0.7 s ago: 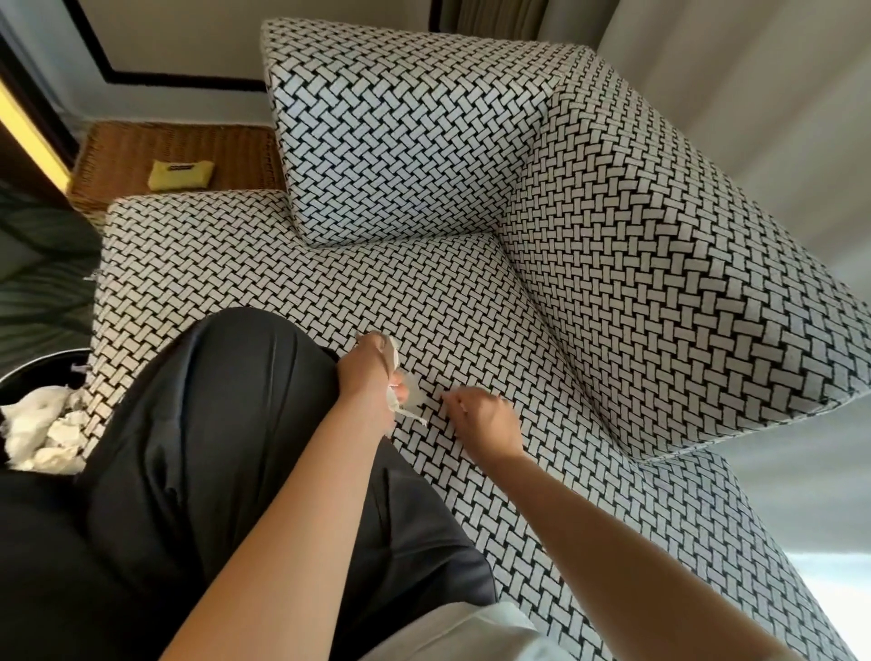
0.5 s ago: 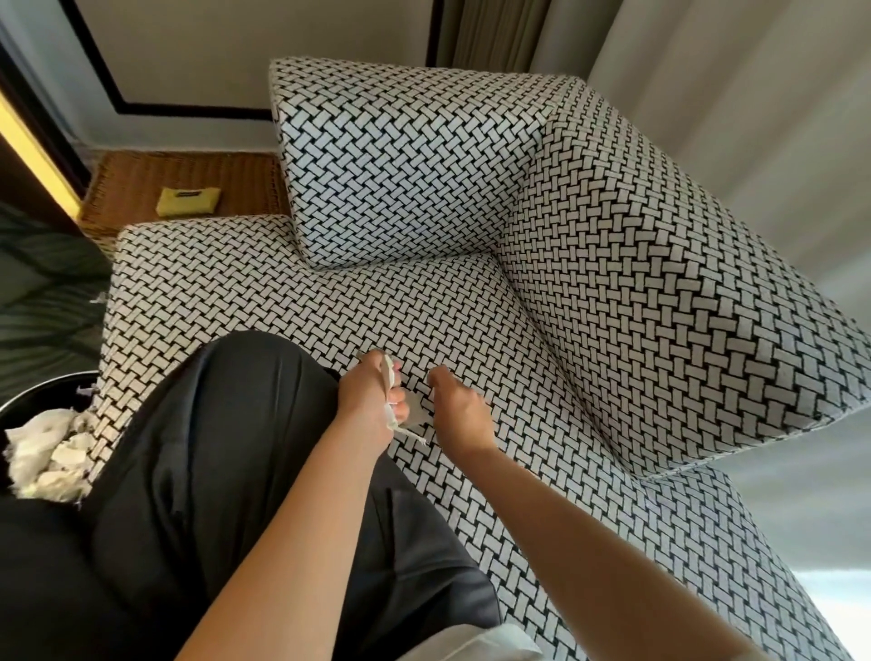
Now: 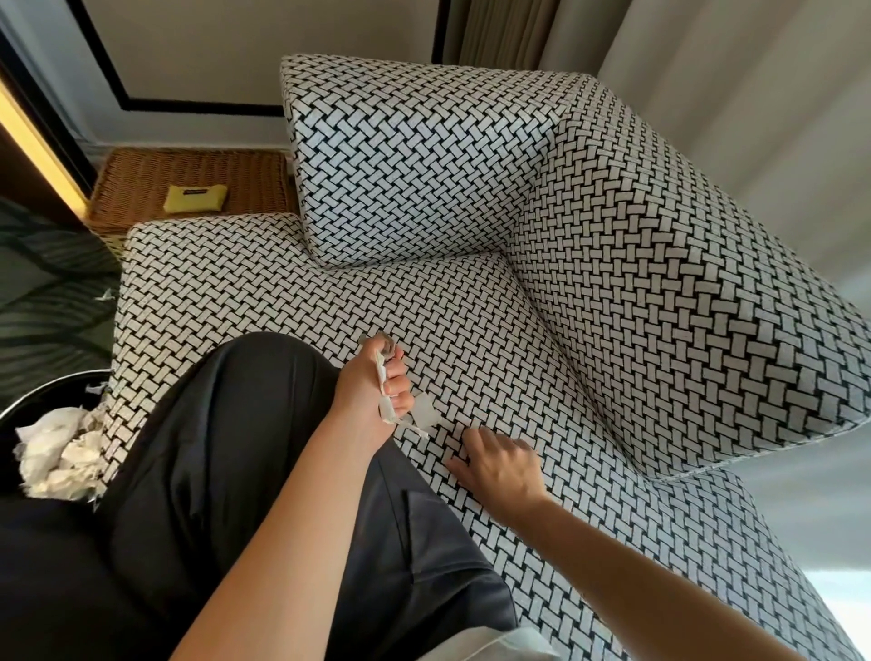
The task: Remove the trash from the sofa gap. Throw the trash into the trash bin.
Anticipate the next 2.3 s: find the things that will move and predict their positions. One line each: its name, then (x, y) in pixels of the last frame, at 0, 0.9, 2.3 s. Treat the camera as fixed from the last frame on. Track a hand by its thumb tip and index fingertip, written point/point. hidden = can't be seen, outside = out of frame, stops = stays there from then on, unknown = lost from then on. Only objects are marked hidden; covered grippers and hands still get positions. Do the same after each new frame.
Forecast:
crumpled white tissue scraps: (386, 393) (386, 400) outside
small thin paper scrap: (425, 410) (425, 410) (46, 382)
left hand: (393, 342)/(394, 356) (393, 338)/(398, 356) outside/(11, 436)
right hand: (443, 452)/(464, 420) (424, 405)/(448, 394) (52, 395)/(54, 405)

